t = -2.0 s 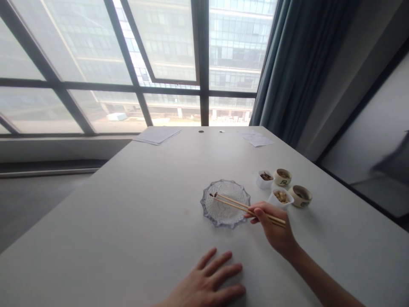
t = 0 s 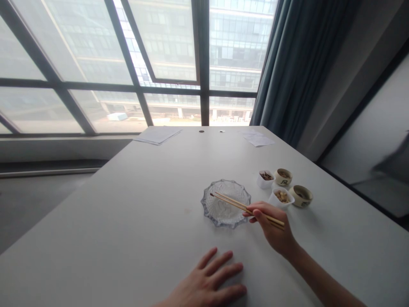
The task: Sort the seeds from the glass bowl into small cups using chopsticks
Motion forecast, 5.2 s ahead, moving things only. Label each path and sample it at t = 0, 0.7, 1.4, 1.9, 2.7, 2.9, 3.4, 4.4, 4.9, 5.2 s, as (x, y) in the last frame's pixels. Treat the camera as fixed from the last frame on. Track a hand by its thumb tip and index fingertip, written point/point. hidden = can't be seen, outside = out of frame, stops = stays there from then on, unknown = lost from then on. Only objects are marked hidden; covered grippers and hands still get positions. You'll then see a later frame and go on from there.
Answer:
wooden chopsticks: (248, 210) (275, 197) (304, 193) (298, 193) (301, 191) (306, 191) (269, 206) (243, 205) stops
dark seed: (212, 194) (236, 175) hidden hidden hidden hidden hidden hidden hidden hidden
left hand: (225, 295)/(243, 290) (224, 296)/(242, 290) (224, 296)/(242, 290) (224, 295)/(242, 290) (224, 294)/(242, 290) (225, 295)/(242, 289) (225, 294)/(243, 289) (224, 294)/(242, 289) (229, 288)/(243, 272) unknown
right hand: (254, 211)/(247, 212) (283, 194)/(274, 194) (314, 187)/(301, 189) (304, 187)/(294, 190) (307, 185)/(298, 189) (313, 185)/(301, 188) (272, 209)/(265, 203) (237, 233)/(237, 204) (284, 215)/(285, 184) (272, 266)/(267, 220)

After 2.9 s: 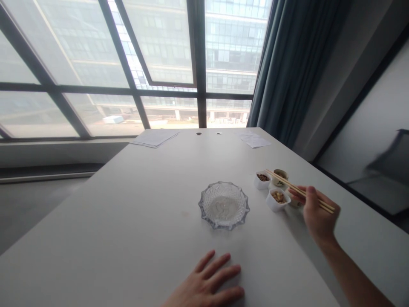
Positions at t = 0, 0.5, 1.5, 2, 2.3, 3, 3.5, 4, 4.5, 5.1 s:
wooden chopsticks: (300, 191) (266, 207) (240, 207) stops
left hand: (223, 298)/(240, 291) (223, 297)/(241, 292) (222, 297)/(240, 291) (227, 291)/(241, 274) unknown
right hand: (307, 185)/(297, 188) (268, 210)/(261, 204) (234, 235)/(234, 206) (280, 215)/(280, 185) (270, 267)/(263, 221) (264, 283)/(246, 238) (251, 294)/(231, 244) (241, 257)/(226, 242) (241, 258)/(228, 239) (240, 293)/(227, 239)

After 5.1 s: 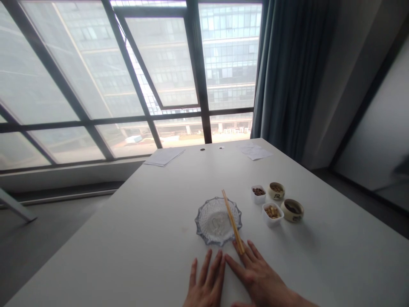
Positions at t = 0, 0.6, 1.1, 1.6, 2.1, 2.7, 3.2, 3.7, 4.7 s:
wooden chopsticks: (233, 222) (233, 222) (232, 221) (238, 226) (270, 237) (326, 206) (329, 209) (318, 212) (248, 221)
small clear plastic cup: (258, 194) (258, 194) (258, 194) (258, 194) (258, 194) (246, 189) (236, 185) (217, 207) (217, 207)
left hand: (229, 300)/(226, 261) (230, 277)/(235, 280) (241, 247)/(249, 257) (247, 260)/(248, 277) (293, 288)/outside unknown
right hand: outside/(223, 255) (259, 255)/(257, 263) (257, 239)/(266, 254) (254, 244)/(242, 226) (268, 249)/(265, 250) (356, 206)/(320, 207) (355, 205)/(324, 208) (343, 207)/(316, 213) (254, 222)/(239, 228)

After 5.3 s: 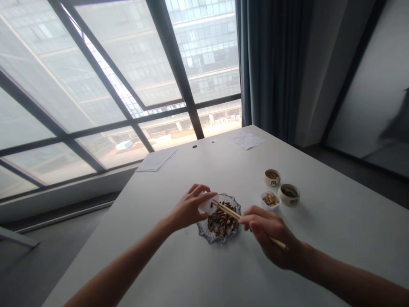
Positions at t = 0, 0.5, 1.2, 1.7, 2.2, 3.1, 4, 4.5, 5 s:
wooden chopsticks: (248, 223) (290, 213) (321, 190) (329, 180) (333, 179) (337, 180) (326, 183) (333, 178) (329, 177)
small clear plastic cup: (208, 205) (216, 206) (233, 181) (245, 182) (256, 183) stops
beige ceramic cup: (272, 178) (272, 178) (272, 178) (272, 178) (272, 178) (232, 178) (237, 176) (266, 167) (268, 175)
left hand: (205, 210)/(218, 195) (214, 207)/(225, 212) (234, 182)/(232, 175) unknown
right hand: (252, 224)/(240, 231) (310, 206)/(287, 212) (349, 185)/(321, 190) (360, 175)/(331, 180) (366, 173)/(335, 177) (374, 175)/(339, 178) (355, 176)/(327, 182) (370, 174)/(337, 178) (364, 174)/(334, 178)

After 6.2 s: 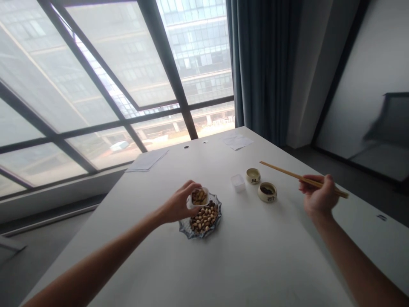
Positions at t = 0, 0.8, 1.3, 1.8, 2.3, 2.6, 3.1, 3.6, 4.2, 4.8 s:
wooden chopsticks: (304, 179) (306, 178) (306, 176) (307, 175) (267, 210) (279, 205) (284, 196) (304, 180) (309, 178) (312, 175)
small clear plastic cup: (199, 199) (201, 186) (247, 198) (244, 198) (232, 203) (209, 198) (195, 191) (245, 198) (246, 196) (248, 198)
left hand: (202, 203)/(205, 189) (204, 192)/(208, 179) (247, 198)/(245, 191) (244, 201)/(242, 193) (224, 211)/(235, 196) (200, 204)/(212, 192) (190, 198)/(206, 195) (244, 199)/(242, 192) (243, 197)/(241, 190) (264, 190)/(263, 182)
right hand: (328, 173)/(305, 177) (331, 174)/(308, 176) (335, 171)/(310, 175) (339, 170)/(313, 177) (277, 204)/(262, 213) (302, 199)/(277, 205) (309, 188)/(286, 196) (336, 174)/(309, 181) (342, 172)/(314, 179) (348, 172)/(321, 177)

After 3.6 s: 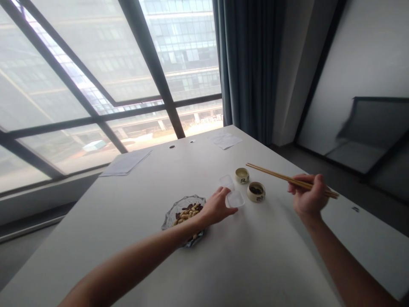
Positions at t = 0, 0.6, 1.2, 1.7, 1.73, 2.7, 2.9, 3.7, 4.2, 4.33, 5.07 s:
wooden chopsticks: (291, 180) (296, 178) (298, 175) (312, 171) (312, 171) (184, 223) (182, 223) (217, 220) (235, 223) (235, 223) (206, 240)
beige ceramic cup: (256, 192) (256, 192) (255, 192) (250, 181) (246, 180) (172, 215) (172, 214) (180, 215) (186, 213) (184, 206) (176, 217)
left hand: (234, 201)/(232, 194) (232, 199)/(230, 191) (253, 190)/(251, 183) (251, 182)/(249, 173) (248, 181)/(246, 172) (171, 228)/(178, 204) (171, 226)/(179, 203) (173, 220)/(189, 208) (189, 217)/(195, 209) (182, 213)/(192, 204) (172, 221)/(183, 212)
right hand: (320, 174)/(296, 181) (326, 172)/(301, 179) (331, 171)/(306, 177) (350, 169)/(320, 173) (352, 169)/(321, 173) (183, 220)/(179, 234) (175, 222)/(173, 234) (214, 212)/(206, 223) (233, 210)/(226, 221) (233, 210)/(226, 221) (196, 236)/(189, 250)

